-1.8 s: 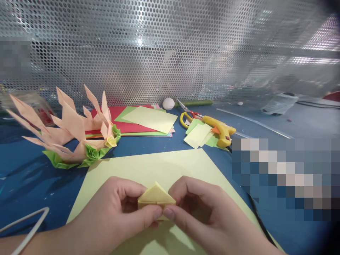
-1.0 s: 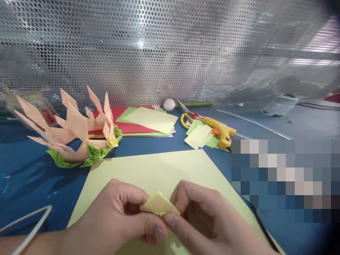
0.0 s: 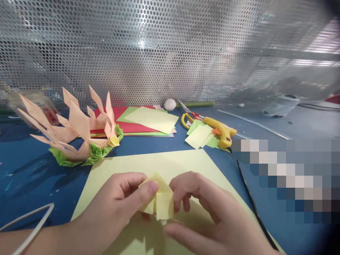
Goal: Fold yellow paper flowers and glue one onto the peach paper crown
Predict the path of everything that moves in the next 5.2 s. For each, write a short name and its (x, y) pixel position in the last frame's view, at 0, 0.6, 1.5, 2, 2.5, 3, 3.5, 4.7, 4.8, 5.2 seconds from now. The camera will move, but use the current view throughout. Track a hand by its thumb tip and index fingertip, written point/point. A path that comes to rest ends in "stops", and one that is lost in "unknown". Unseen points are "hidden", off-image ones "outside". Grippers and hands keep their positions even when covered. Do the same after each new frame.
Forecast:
small yellow origami paper: (159, 197) (157, 199) (161, 201) (158, 210) (158, 205) (163, 207) (160, 198) (156, 195) stops
left hand: (164, 184)/(155, 211) (156, 193)/(168, 186) (161, 198)/(167, 199) (162, 202)/(168, 206) (160, 205)/(166, 198) (162, 194)/(152, 199) (165, 193)/(162, 182) (162, 199)/(157, 179) (163, 200)/(157, 180) (164, 194)/(159, 176)
right hand: (168, 220)/(177, 210) (173, 203)/(165, 209) (162, 206)/(175, 200) (155, 216)/(165, 212) (159, 212)/(167, 219) (167, 198)/(173, 199) (168, 202)/(167, 194) (162, 212)/(166, 213) (160, 212)/(169, 201) (162, 199)/(166, 216)

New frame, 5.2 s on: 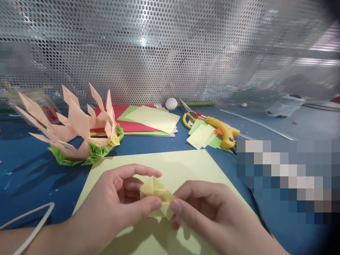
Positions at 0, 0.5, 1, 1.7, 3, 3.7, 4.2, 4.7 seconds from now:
small yellow origami paper: (158, 196) (159, 197) (161, 201) (160, 205) (165, 212) (166, 199) (163, 196) (162, 197)
left hand: (165, 196)/(161, 177) (164, 199)/(157, 176) (173, 206)/(153, 218) (169, 216)/(166, 234) (169, 220)/(164, 230) (166, 193)/(156, 162) (164, 197)/(156, 170) (164, 195)/(158, 171)
right hand: (163, 201)/(167, 218) (161, 215)/(172, 219) (174, 197)/(171, 204) (181, 209)/(167, 219) (177, 211)/(169, 218) (188, 198)/(166, 201) (176, 196)/(168, 186) (172, 197)/(165, 187)

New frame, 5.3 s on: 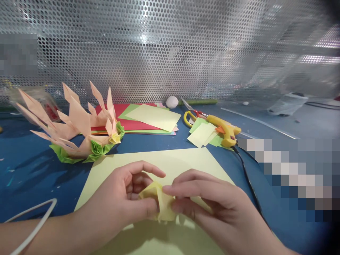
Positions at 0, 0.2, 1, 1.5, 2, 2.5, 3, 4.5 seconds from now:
left hand: (162, 206)/(160, 179) (166, 201)/(159, 180) (164, 201)/(161, 177) (170, 223)/(165, 189) (168, 199)/(158, 186) (174, 211)/(161, 197) (168, 207)/(169, 199) (165, 193)/(158, 185)
right hand: (176, 202)/(160, 199) (174, 207)/(154, 203) (161, 218)/(176, 196) (160, 214)/(181, 207) (164, 212)/(174, 209) (165, 202)/(178, 212) (166, 203)/(174, 218) (175, 216)/(166, 207)

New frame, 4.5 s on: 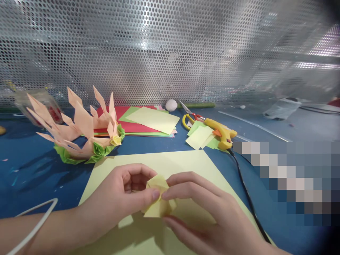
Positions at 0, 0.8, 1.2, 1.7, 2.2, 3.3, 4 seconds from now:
small yellow origami paper: (159, 198) (159, 199) (159, 205) (164, 200) (160, 205) stops
left hand: (164, 193)/(157, 185) (165, 206)/(155, 199) (163, 213)/(156, 205) (166, 201)/(173, 206) (171, 220)/(166, 222) (166, 214)/(167, 203) (171, 199)/(167, 214)
right hand: (173, 215)/(164, 205) (169, 212)/(165, 188) (167, 214)/(166, 221) (170, 197)/(175, 215) (170, 206)/(180, 225) (171, 198)/(164, 194) (177, 201)/(170, 208)

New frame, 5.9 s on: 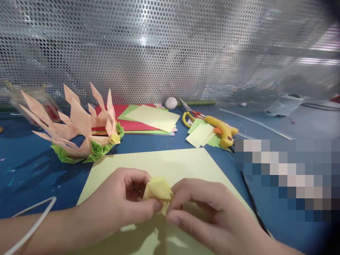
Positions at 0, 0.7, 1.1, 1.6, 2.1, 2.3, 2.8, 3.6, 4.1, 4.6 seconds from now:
small yellow origami paper: (159, 193) (162, 190) (160, 188) (160, 200) (160, 203) (160, 199) (167, 195) (170, 193) (171, 196) (173, 199)
left hand: (165, 208)/(162, 208) (170, 206)/(159, 205) (165, 195)/(159, 205) (166, 207)/(154, 211) (165, 208)/(158, 220) (168, 200)/(167, 206) (162, 196)/(164, 196) (168, 212)/(161, 176) (162, 195)/(163, 177) (166, 194)/(164, 192)
right hand: (163, 214)/(171, 221) (164, 203)/(168, 187) (160, 202)/(169, 212) (166, 202)/(172, 211) (167, 199)/(172, 210) (170, 198)/(171, 208) (164, 190)/(180, 202) (163, 197)/(178, 200) (164, 207)/(177, 203) (164, 205)/(179, 206)

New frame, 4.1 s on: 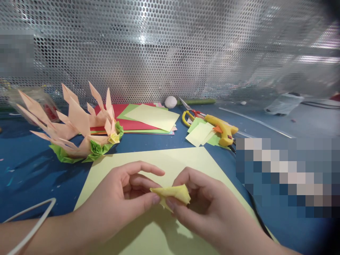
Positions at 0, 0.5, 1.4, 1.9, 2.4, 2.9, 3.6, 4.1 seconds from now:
small yellow origami paper: (171, 195) (172, 198) (165, 195) (163, 197) (162, 199) (165, 193) (163, 196) (167, 203)
left hand: (162, 194)/(162, 177) (165, 194)/(163, 192) (163, 197)/(164, 184) (167, 204)/(167, 211) (171, 185)/(165, 215) (172, 208)/(167, 214) (162, 208)/(162, 218) (162, 214)/(158, 226)
right hand: (163, 206)/(176, 202) (163, 204)/(178, 206) (174, 195)/(176, 192) (175, 197)/(166, 202) (177, 198)/(165, 205) (170, 188)/(170, 185) (164, 205)/(174, 202) (164, 207)/(182, 208)

